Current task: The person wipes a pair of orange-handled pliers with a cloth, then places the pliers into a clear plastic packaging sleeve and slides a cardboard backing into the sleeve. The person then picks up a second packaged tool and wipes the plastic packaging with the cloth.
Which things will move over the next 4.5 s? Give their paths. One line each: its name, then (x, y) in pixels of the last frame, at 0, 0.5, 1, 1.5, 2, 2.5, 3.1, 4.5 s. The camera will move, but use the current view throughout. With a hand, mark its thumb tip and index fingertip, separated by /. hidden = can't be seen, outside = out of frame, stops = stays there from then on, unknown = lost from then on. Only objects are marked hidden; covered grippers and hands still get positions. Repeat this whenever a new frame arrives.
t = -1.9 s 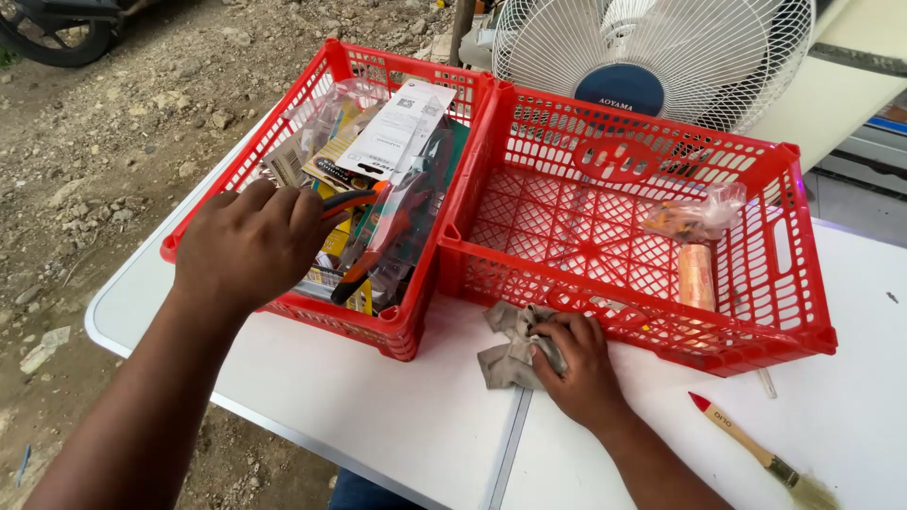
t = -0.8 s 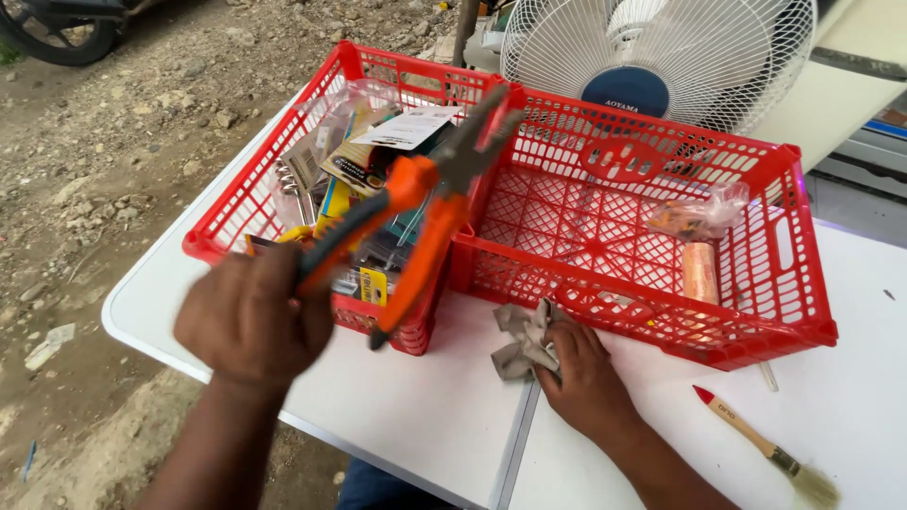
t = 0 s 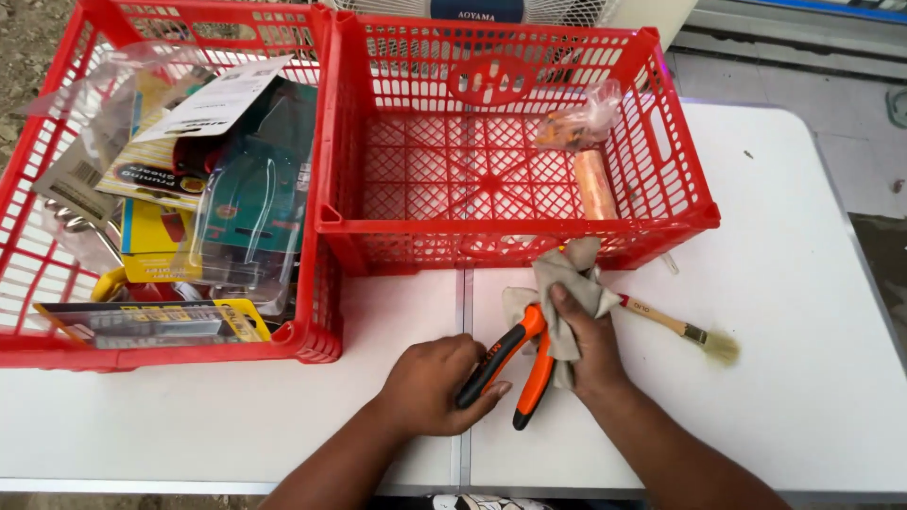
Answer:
orange-handled pliers: (527, 347) (505, 358) (508, 359) (498, 362) (503, 356) (505, 356) (503, 378) (498, 349)
grey cloth: (570, 300) (538, 310) (609, 279) (518, 324) (532, 285) (554, 300) (562, 324) (536, 308)
left hand: (503, 388)/(478, 367) (521, 371)/(529, 367) (512, 390)/(521, 375) (508, 370)/(514, 369) (508, 373)/(511, 376) (507, 382)/(513, 382) (506, 389)/(512, 393) (503, 359)/(506, 364)
right hand: (556, 287)/(554, 278) (530, 293)/(524, 295) (615, 251)/(618, 253) (507, 354)/(508, 330) (528, 305)/(530, 286) (563, 283)/(549, 257) (554, 346)/(546, 315) (518, 329)/(537, 299)

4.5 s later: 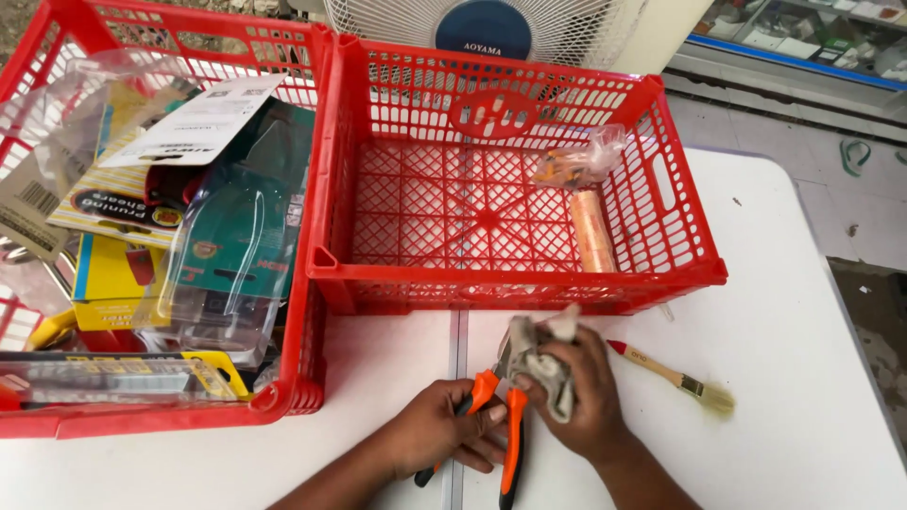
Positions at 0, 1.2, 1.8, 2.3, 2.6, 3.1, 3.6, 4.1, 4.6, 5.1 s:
grey cloth: (541, 358) (572, 338) (527, 374) (536, 360) (538, 352) (537, 342) (529, 370) (514, 393) (528, 361) (545, 335)
left hand: (504, 411)/(506, 415) (510, 424)/(505, 426) (506, 426)/(501, 422) (508, 428)/(508, 417) (509, 426)/(505, 415) (508, 426)/(503, 417) (507, 427)/(502, 417) (501, 432)/(506, 428) (508, 427)/(501, 417) (508, 426)/(503, 419)
right hand: (522, 380)/(543, 349) (574, 360)/(589, 304) (517, 401)/(504, 362) (538, 369)/(535, 334) (534, 362)/(538, 333) (533, 350)/(542, 321) (518, 381)/(522, 347) (510, 406)/(506, 384) (518, 382)/(526, 351) (538, 342)/(541, 320)

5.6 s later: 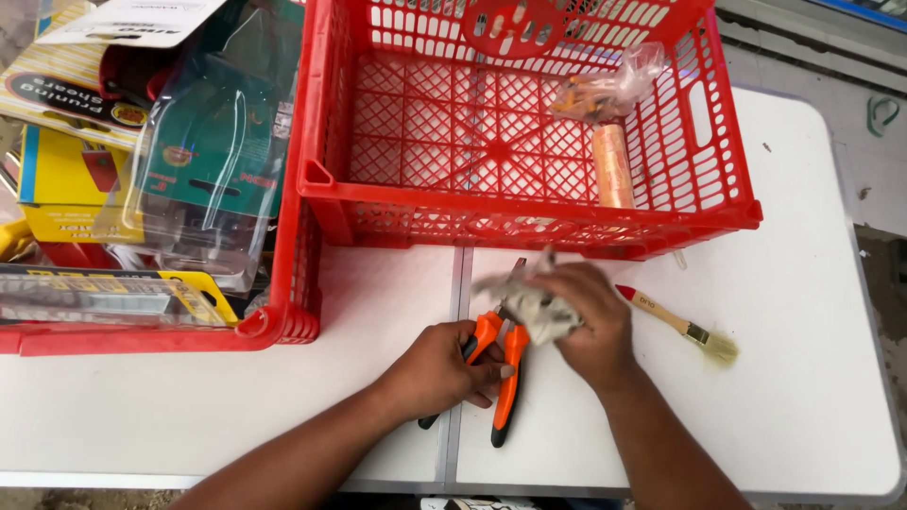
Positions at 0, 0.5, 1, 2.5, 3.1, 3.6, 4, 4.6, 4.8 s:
orange-handled pliers: (500, 343) (503, 343) (510, 359) (515, 367) (506, 344) (505, 339) (504, 335) (501, 339) (501, 345)
grey cloth: (533, 302) (582, 279) (589, 290) (641, 336) (618, 332) (600, 332) (591, 332) (579, 339) (563, 348)
left hand: (510, 372)/(500, 362) (512, 375)/(502, 365) (514, 392)/(516, 378) (517, 397)/(521, 387) (511, 369)/(512, 360) (510, 365)/(509, 353) (508, 362)/(507, 351) (507, 365)/(503, 352) (510, 371)/(505, 358)
right hand: (519, 310)/(531, 279) (574, 280)/(589, 252) (607, 269)/(603, 238) (660, 272)/(646, 321) (653, 272)/(624, 317) (649, 288)/(610, 326) (635, 292)/(596, 325) (571, 331)/(569, 323) (541, 331)/(557, 317)

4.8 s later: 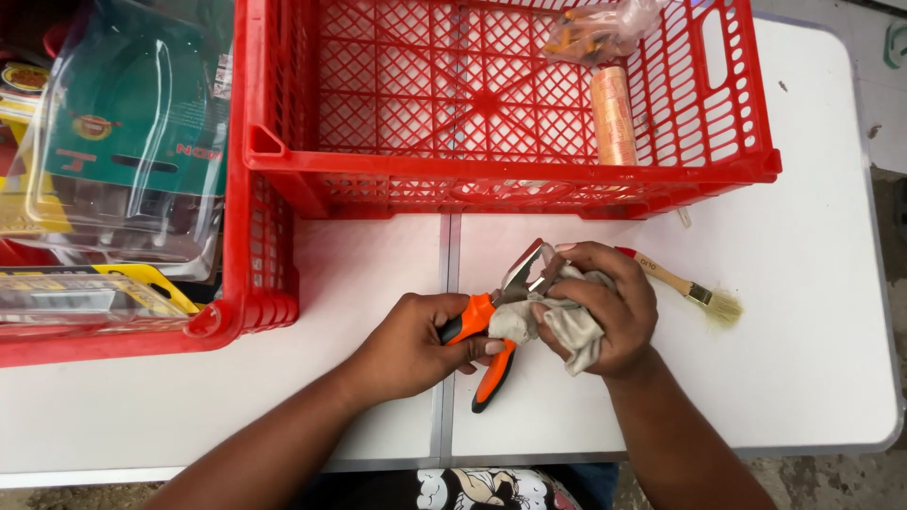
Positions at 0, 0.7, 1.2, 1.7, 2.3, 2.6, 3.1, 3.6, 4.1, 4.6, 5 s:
orange-handled pliers: (492, 320) (489, 308) (489, 307) (490, 307) (490, 306) (489, 304) (491, 310) (490, 304) (483, 299) (487, 300) (480, 311)
grey cloth: (558, 323) (621, 289) (622, 306) (621, 306) (631, 298) (607, 276) (546, 301) (573, 274) (560, 309) (564, 288) (556, 303)
left hand: (501, 349)/(496, 333) (496, 337)/(493, 320) (496, 335)/(493, 320) (496, 336)/(493, 319) (497, 334)/(494, 317) (497, 333)/(493, 317) (500, 336)/(495, 324) (496, 335)/(489, 323) (494, 319)/(495, 325) (497, 324)/(494, 321) (494, 328)/(503, 323)
right hand: (534, 305)/(551, 289) (673, 260)/(631, 249) (667, 266)/(632, 285) (663, 266)/(631, 288) (668, 242)/(642, 270) (668, 252)/(641, 261) (522, 291)/(529, 274) (559, 250)/(572, 247) (532, 297)/(528, 283) (533, 292)/(551, 274) (527, 311)/(529, 283)

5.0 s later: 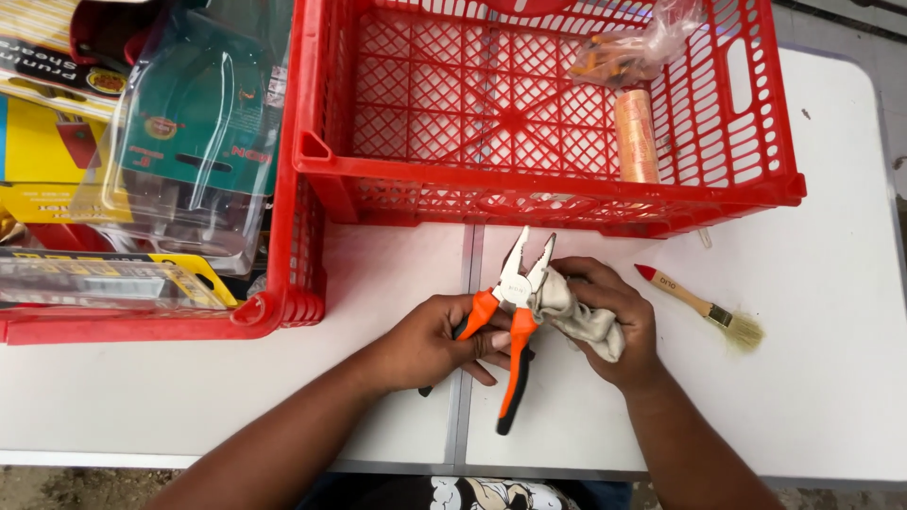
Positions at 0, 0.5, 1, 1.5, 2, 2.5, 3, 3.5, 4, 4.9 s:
orange-handled pliers: (503, 316) (502, 311) (494, 301) (504, 303) (502, 299) (492, 291) (500, 298) (502, 302) (508, 310) (501, 307)
grey cloth: (578, 312) (570, 307) (542, 313) (552, 315) (552, 304) (544, 300) (547, 304) (578, 277) (598, 276) (564, 298)
left hand: (517, 333)/(525, 329) (519, 346)/(503, 337) (516, 327)/(504, 321) (515, 338)/(511, 331) (508, 338)/(503, 334) (500, 319)/(493, 323) (492, 350)/(512, 325) (493, 355)/(511, 325) (494, 357)/(522, 337) (496, 350)/(514, 336)
right hand: (549, 318)/(552, 290) (543, 316)/(549, 286) (488, 374)/(532, 276) (525, 348)/(532, 268) (528, 354)/(540, 268) (522, 342)/(533, 259) (524, 352)/(536, 268) (573, 283)/(582, 256) (614, 263)/(621, 245) (541, 333)/(553, 273)

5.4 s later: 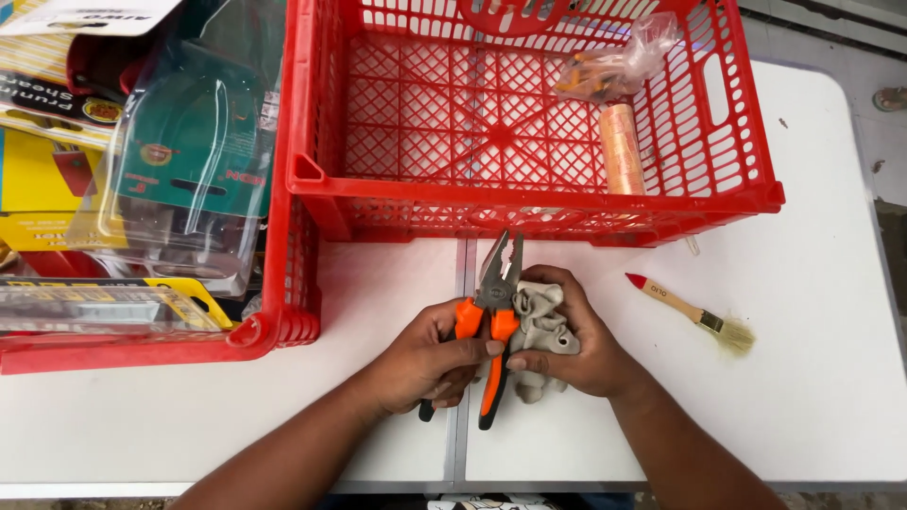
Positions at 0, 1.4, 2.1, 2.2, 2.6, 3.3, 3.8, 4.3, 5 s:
orange-handled pliers: (488, 320) (490, 324) (477, 328) (489, 340) (458, 289) (462, 294) (481, 312) (489, 313) (476, 312)
grey cloth: (540, 334) (557, 280) (599, 292) (601, 295) (516, 346) (540, 369) (584, 397) (664, 414) (555, 381)
left hand: (500, 349)/(495, 347) (509, 339)/(504, 344) (491, 352)/(481, 328) (479, 347)/(489, 319) (441, 359)/(448, 364) (438, 335)/(461, 318) (443, 336)/(465, 316) (460, 323)/(465, 319) (495, 334)/(489, 340)
right hand: (508, 365)/(521, 277) (564, 307)/(567, 283) (688, 248)/(641, 230) (702, 252)/(655, 243) (532, 397)/(510, 344) (537, 424)/(505, 367) (626, 449)/(546, 402) (798, 409)/(642, 387) (643, 432)/(544, 355)

